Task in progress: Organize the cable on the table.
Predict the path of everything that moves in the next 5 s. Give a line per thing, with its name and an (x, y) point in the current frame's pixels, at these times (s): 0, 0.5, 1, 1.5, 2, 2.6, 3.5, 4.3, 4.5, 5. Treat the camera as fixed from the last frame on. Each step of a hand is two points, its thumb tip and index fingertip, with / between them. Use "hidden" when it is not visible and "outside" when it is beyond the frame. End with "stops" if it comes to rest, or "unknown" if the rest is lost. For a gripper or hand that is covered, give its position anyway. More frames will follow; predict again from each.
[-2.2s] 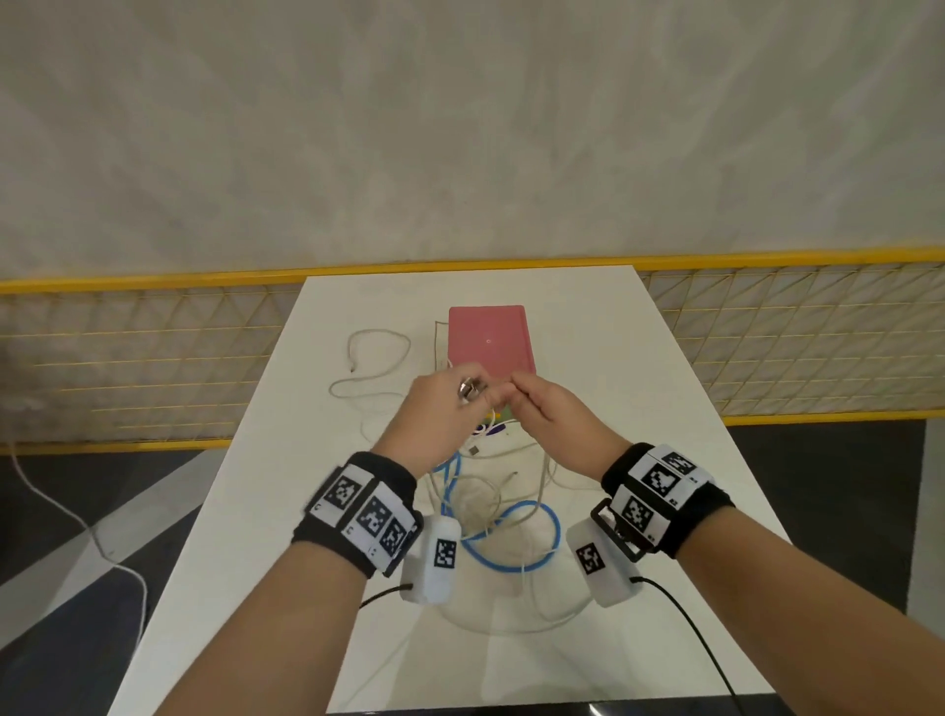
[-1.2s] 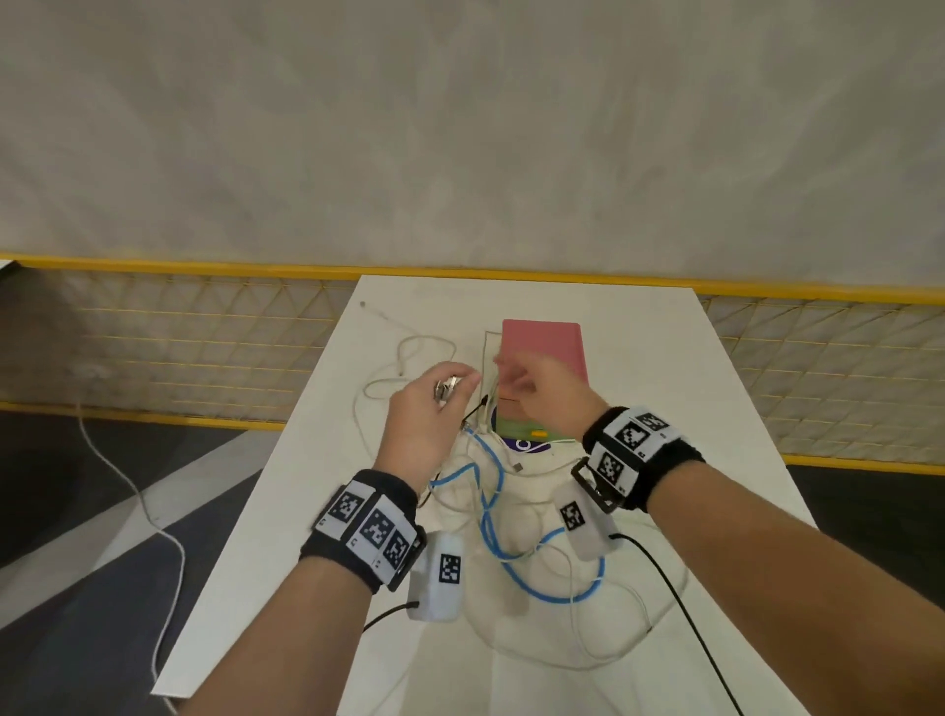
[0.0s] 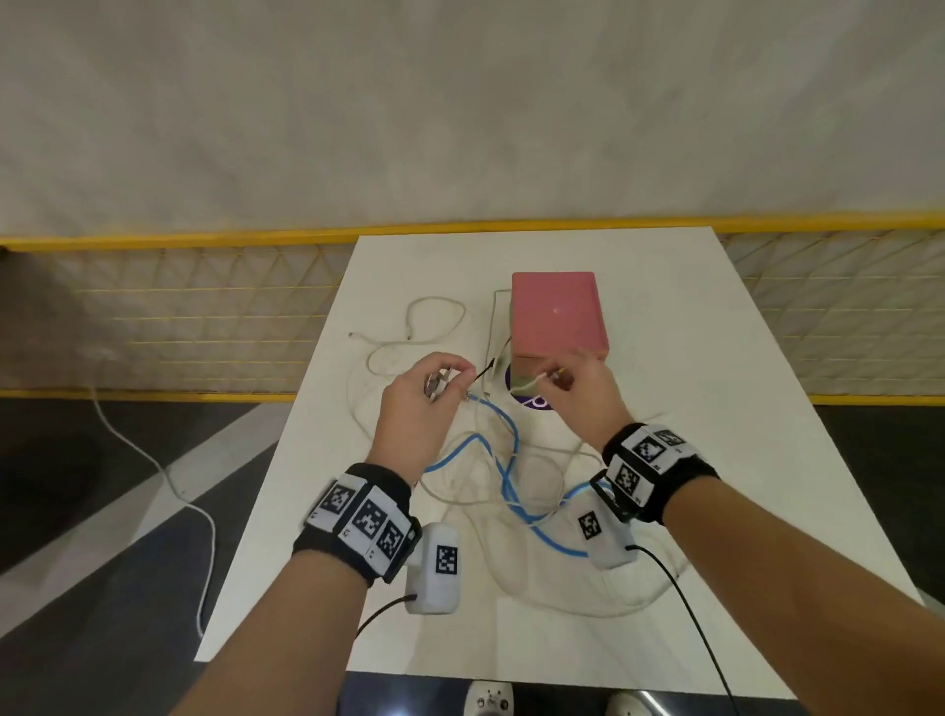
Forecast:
bunch of white, blue and black cables: (495, 450) (519, 444) (539, 459) (549, 455) (550, 447) (550, 445) (542, 452) (551, 443) (585, 442) (517, 405)
left hand: (472, 369)/(474, 371) (535, 301)/(541, 297) (562, 321)/(557, 301) (556, 310)/(537, 279) (524, 275)/(508, 250) (595, 319)/(584, 315) (551, 310)/(532, 318) (586, 377)/(587, 360) (637, 389)/(631, 384) (518, 389)/(503, 405)
right hand: (543, 381)/(538, 382) (527, 374)/(511, 365) (609, 350)/(616, 374) (644, 341)/(645, 365) (625, 339)/(626, 360) (603, 323)/(600, 342) (607, 316)/(602, 321) (642, 407)/(631, 412) (627, 364)/(621, 370) (688, 328)/(721, 330)

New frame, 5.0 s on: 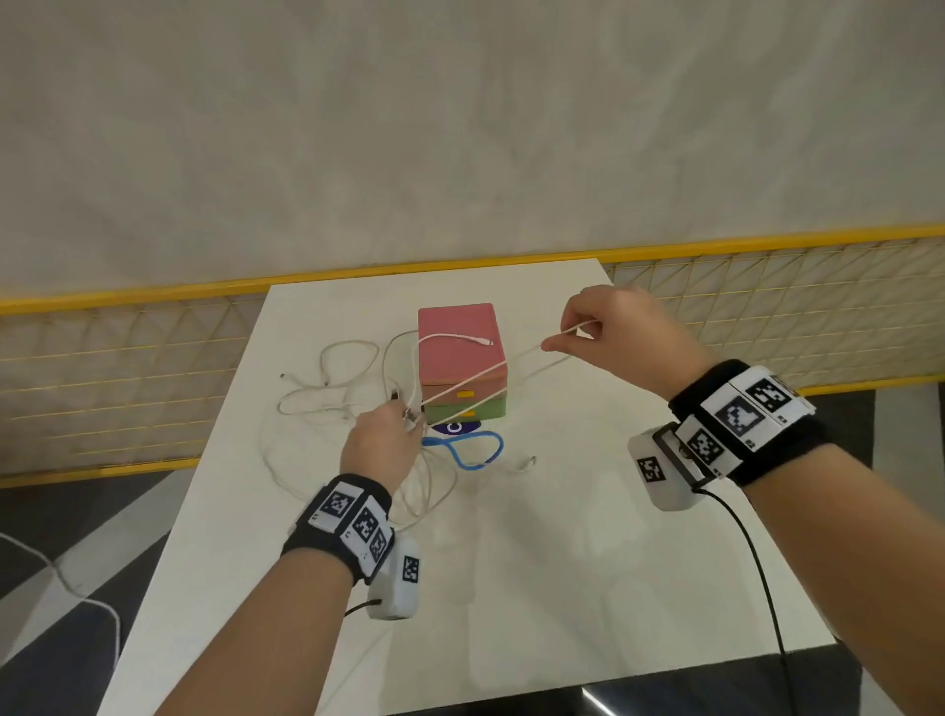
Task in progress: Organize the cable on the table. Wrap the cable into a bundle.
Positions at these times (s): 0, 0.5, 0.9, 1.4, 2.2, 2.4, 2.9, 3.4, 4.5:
bunch of white, blue and black cables: (413, 428) (372, 446) (366, 443) (361, 458) (413, 459) (422, 458) (439, 469) (461, 446) (455, 390)
left hand: (420, 414)/(407, 431) (375, 470)/(374, 467) (401, 469)/(400, 463) (404, 494)/(400, 481) (450, 335)/(445, 363) (434, 331)/(455, 364) (467, 349)/(448, 373) (463, 335)/(466, 340) (326, 304)/(335, 317)
right hand: (544, 341)/(571, 341) (583, 287)/(599, 294) (532, 342)/(529, 347) (516, 484)/(497, 494) (402, 412)/(398, 415) (414, 411)/(425, 428) (416, 429)/(419, 413) (442, 365)/(442, 384) (453, 359)/(470, 372)

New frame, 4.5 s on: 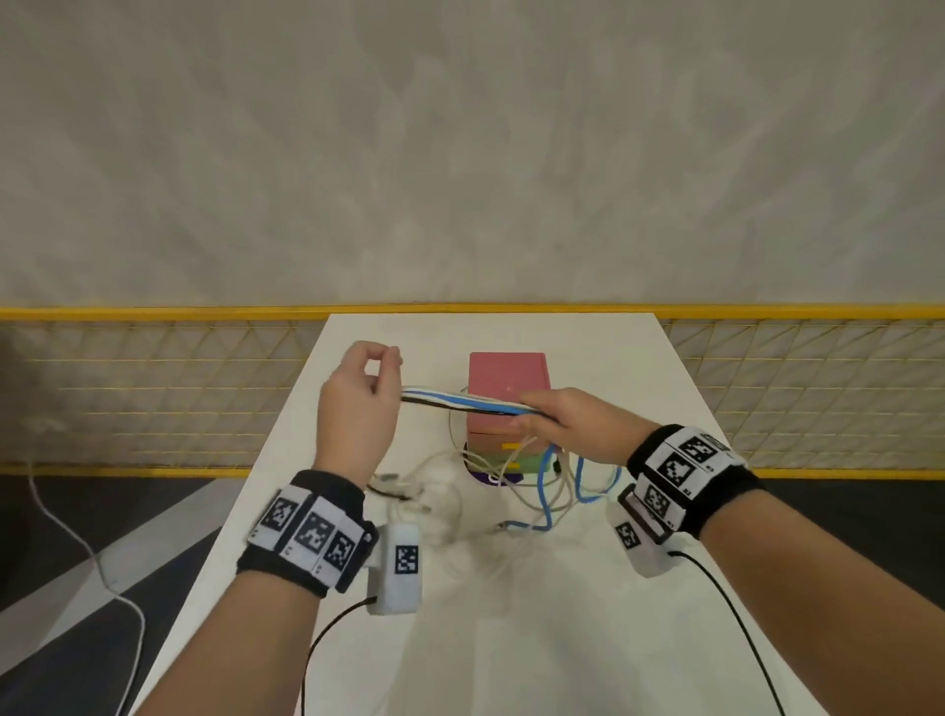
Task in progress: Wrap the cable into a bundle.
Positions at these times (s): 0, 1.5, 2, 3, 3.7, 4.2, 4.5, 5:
bunch of white, blue and black cables: (509, 450) (483, 441) (497, 500) (495, 491) (513, 373) (466, 360) (470, 359) (485, 372)
left hand: (391, 351)/(398, 364) (429, 326)/(428, 323) (512, 396)/(481, 411) (502, 382)/(472, 391) (440, 235)/(444, 299) (386, 210)/(394, 278) (382, 202)/(396, 272) (453, 240)/(456, 300)
right hand: (510, 417)/(525, 431) (472, 421)/(466, 417) (482, 428)/(474, 427) (473, 399)/(467, 408) (552, 457)/(546, 454) (570, 458)/(560, 468) (589, 470)/(587, 451) (478, 403)/(520, 304)

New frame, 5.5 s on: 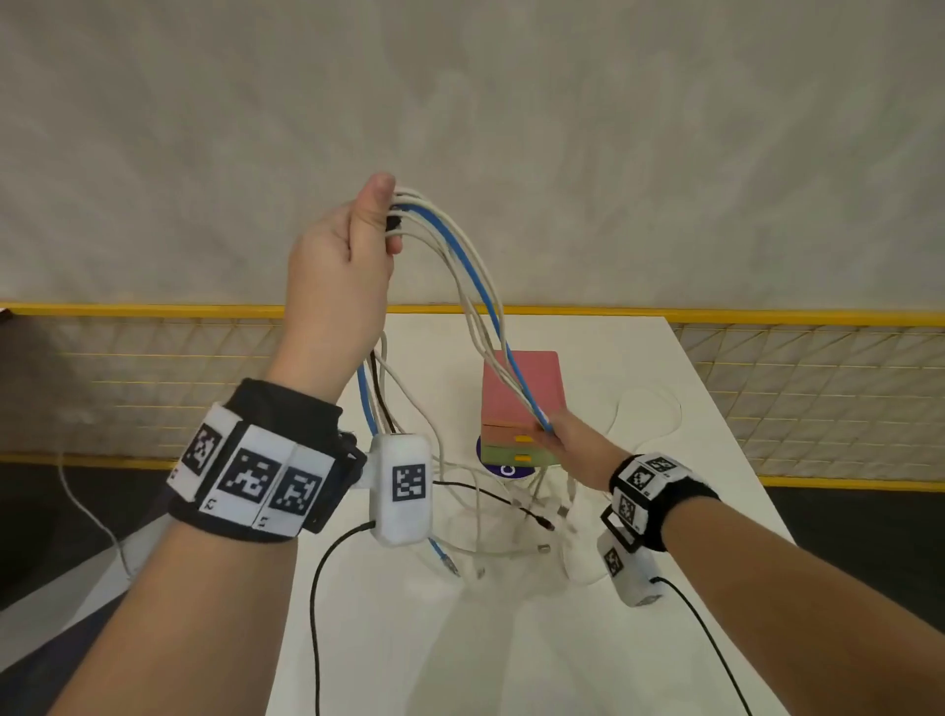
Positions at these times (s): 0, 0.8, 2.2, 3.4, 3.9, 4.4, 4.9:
bunch of white, blue and black cables: (495, 347) (553, 372) (611, 510) (603, 524) (623, 519) (651, 523) (626, 525)
left hand: (376, 166)/(397, 243) (493, 244)/(495, 300) (614, 432)/(606, 431) (607, 456)/(602, 435) (666, 371)/(695, 367) (519, 489)/(534, 478) (576, 435)/(579, 423)
right hand: (536, 430)/(542, 444) (631, 470)/(631, 449) (627, 448)/(604, 406) (598, 446)/(582, 428) (607, 428)/(628, 442) (647, 451)/(630, 467) (613, 438)/(609, 411)

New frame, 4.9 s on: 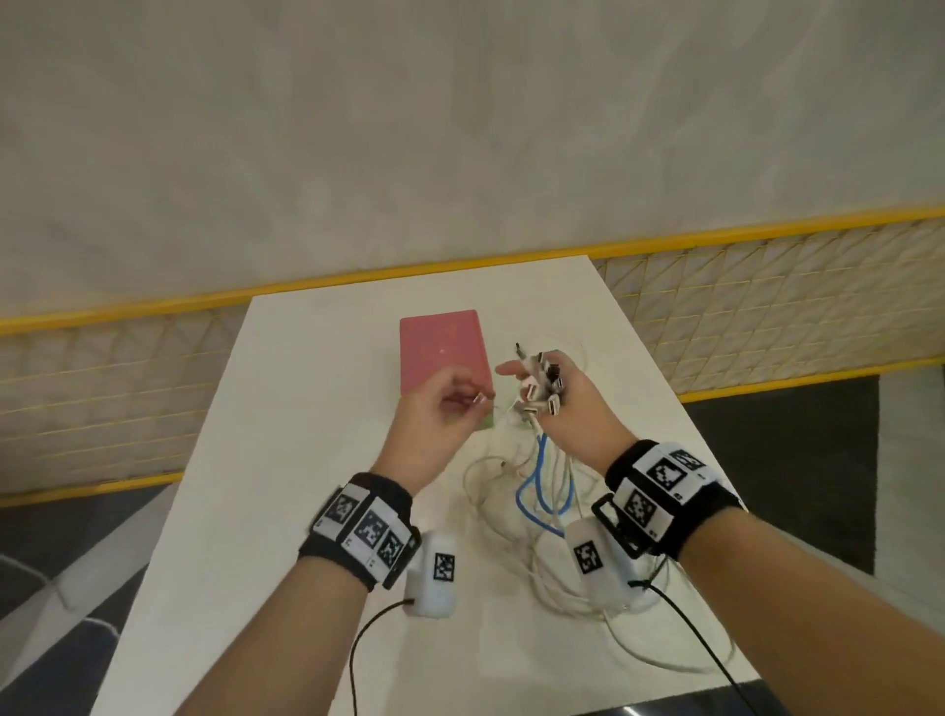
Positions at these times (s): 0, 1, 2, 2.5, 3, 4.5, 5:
bunch of white, blue and black cables: (546, 487) (558, 491) (548, 513) (529, 486) (477, 423) (464, 459) (444, 428)
left hand: (487, 403)/(487, 391) (548, 320)/(550, 353) (516, 419)/(504, 437) (473, 324)/(478, 355) (408, 296)/(411, 330) (473, 438)/(452, 435) (436, 351)/(433, 398)
right hand: (525, 399)/(519, 371) (510, 399)/(511, 391) (509, 409)/(531, 425) (502, 371)/(516, 405) (452, 399)/(461, 410) (440, 411)/(440, 423) (469, 384)/(470, 407)

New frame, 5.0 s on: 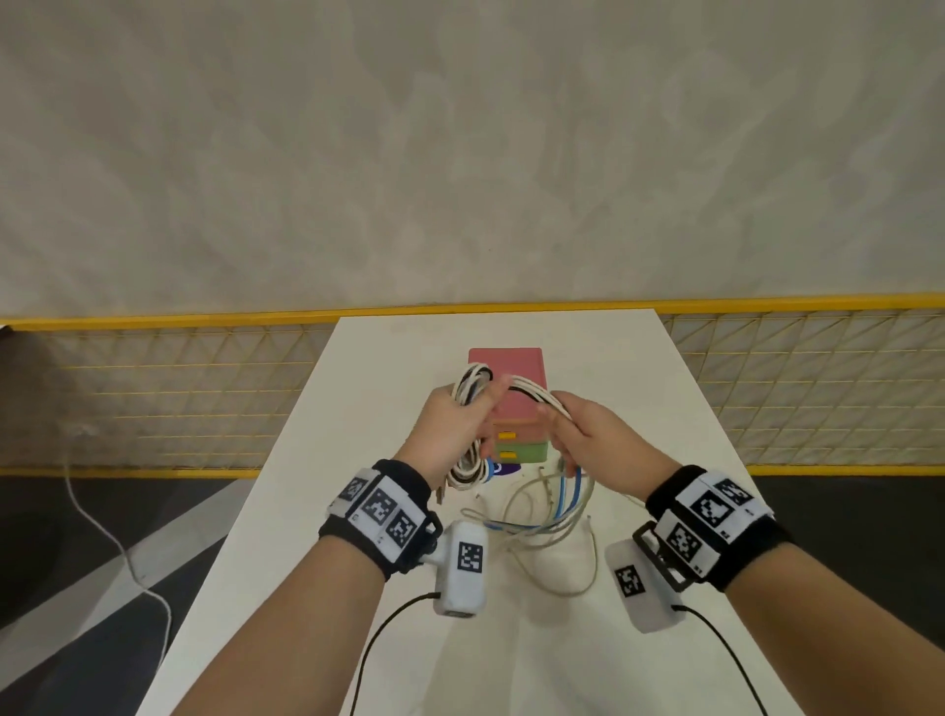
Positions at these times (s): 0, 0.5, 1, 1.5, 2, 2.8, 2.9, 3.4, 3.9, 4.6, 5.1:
bunch of white, blue and black cables: (509, 443) (491, 422) (455, 396) (460, 435) (482, 442) (469, 411) (465, 403) (433, 371) (439, 408) (463, 430) (481, 423)
left hand: (511, 373)/(502, 415) (489, 363)/(489, 383) (457, 313)/(450, 335) (495, 381)/(483, 391) (512, 438)/(497, 437) (497, 381)/(487, 396) (478, 365)/(475, 378) (422, 314)/(417, 321) (476, 366)/(463, 378) (483, 440)/(480, 429) (524, 402)/(492, 383)
right hand: (536, 406)/(535, 428) (487, 442)/(496, 402) (483, 472)/(486, 396) (522, 430)/(512, 412) (510, 425)/(499, 391) (477, 428)/(473, 419) (475, 432)/(464, 402) (521, 478)/(513, 413) (483, 456)/(477, 458) (480, 438)/(469, 392) (516, 401)/(501, 388)

